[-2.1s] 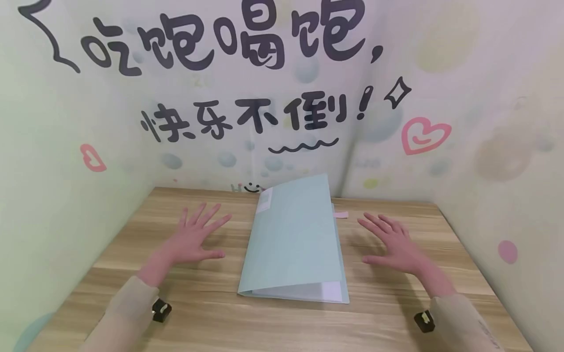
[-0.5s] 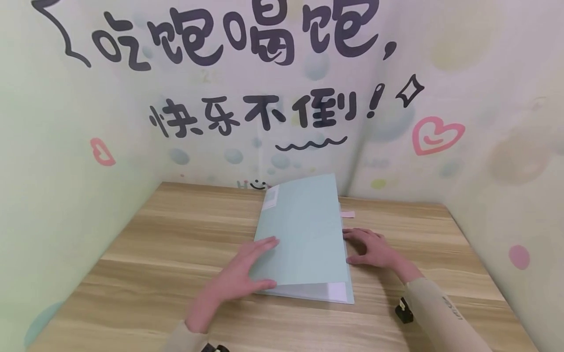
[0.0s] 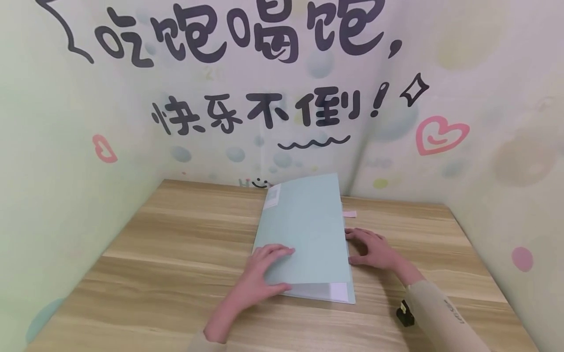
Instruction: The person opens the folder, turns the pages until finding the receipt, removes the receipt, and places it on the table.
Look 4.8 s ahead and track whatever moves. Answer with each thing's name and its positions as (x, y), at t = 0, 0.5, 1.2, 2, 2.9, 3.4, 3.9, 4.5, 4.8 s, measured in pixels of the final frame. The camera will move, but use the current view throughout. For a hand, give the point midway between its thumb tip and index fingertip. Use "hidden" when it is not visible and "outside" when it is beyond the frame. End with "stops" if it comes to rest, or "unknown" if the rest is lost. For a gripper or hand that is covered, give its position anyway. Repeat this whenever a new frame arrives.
light blue folder: (302, 240) (298, 238) (276, 236) (261, 239) stops
left hand: (292, 269) (277, 265) (235, 248) (172, 234) (155, 257) (161, 262) (173, 259) (183, 260) (183, 261)
right hand: (344, 248) (343, 247) (341, 246) (341, 247) (341, 246) (341, 247) (342, 246) (341, 241) (340, 217)

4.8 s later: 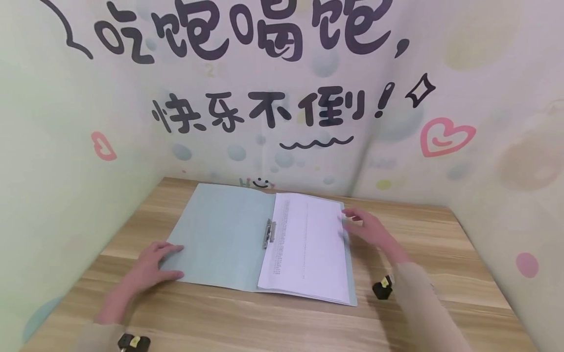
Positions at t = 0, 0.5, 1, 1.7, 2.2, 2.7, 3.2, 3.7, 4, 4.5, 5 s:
white sheet with narrow printed table: (306, 244) (306, 244) (306, 244) (306, 244) (306, 243) (308, 241) (309, 236) (293, 233) (274, 232) (254, 231) (239, 235)
right hand: (342, 218) (337, 213) (336, 216) (335, 213) (335, 209) (337, 205) (332, 194) (297, 171) (272, 168) (247, 171) (234, 187)

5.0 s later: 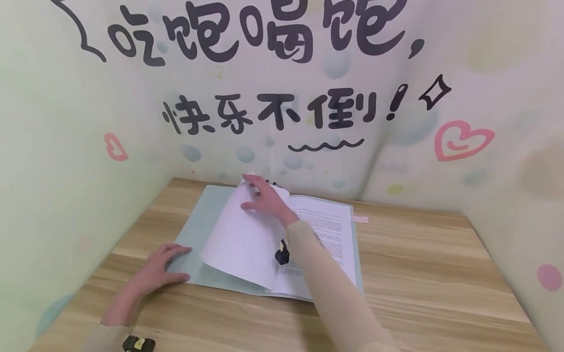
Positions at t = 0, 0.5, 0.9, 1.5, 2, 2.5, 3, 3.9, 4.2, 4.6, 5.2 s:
white sheet with dense text: (328, 240) (328, 240) (328, 240) (328, 240) (328, 240) (328, 240) (328, 240) (328, 240) (328, 240) (328, 240) (319, 253)
left hand: (190, 263) (190, 263) (190, 264) (197, 255) (210, 264) stops
right hand: (242, 189) (237, 205) (236, 212) (237, 222) (237, 222) (244, 212) (291, 196) (345, 220) (345, 225) stops

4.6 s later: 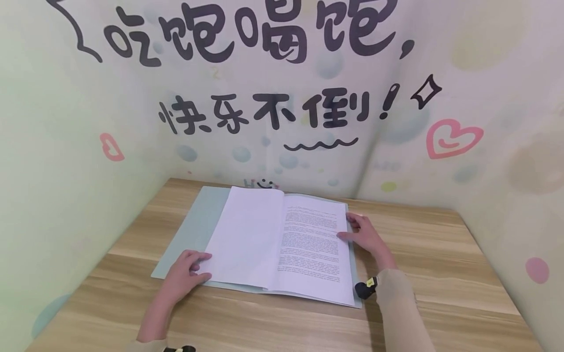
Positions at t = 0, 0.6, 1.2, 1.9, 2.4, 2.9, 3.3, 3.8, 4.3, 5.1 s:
white sheet with dense text: (311, 246) (312, 246) (311, 246) (312, 245) (312, 243) (310, 237) (302, 232) (278, 232) (265, 237) (242, 237)
left hand: (210, 266) (210, 266) (209, 266) (209, 266) (210, 267) (209, 267) (208, 267) (205, 269) (201, 268) (198, 268)
right hand: (341, 223) (340, 226) (339, 226) (342, 220) (341, 219) (338, 205) (326, 189) (295, 177) (267, 175) (234, 187)

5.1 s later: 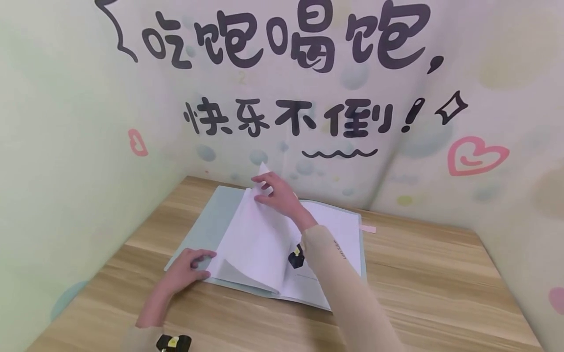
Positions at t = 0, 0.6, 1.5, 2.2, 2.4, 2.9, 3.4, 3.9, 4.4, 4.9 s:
right hand: (252, 189) (240, 207) (240, 221) (238, 231) (238, 231) (238, 230) (255, 217) (293, 206) (330, 214) (354, 225)

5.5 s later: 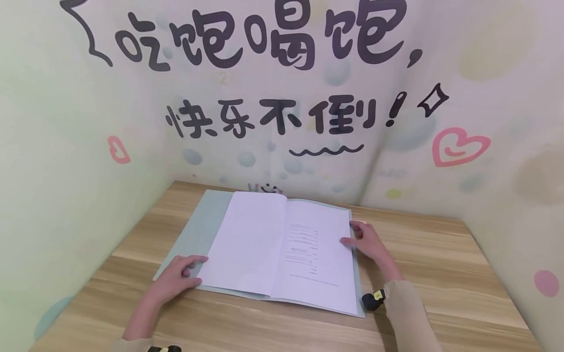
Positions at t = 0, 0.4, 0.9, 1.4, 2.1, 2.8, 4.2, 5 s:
white sheet with sparse text: (316, 252) (316, 252) (315, 253) (316, 253) (317, 251) (315, 250) (263, 243) (241, 244)
right hand: (344, 229) (344, 229) (343, 228) (345, 226) (349, 221) (343, 222) (260, 196) (234, 204)

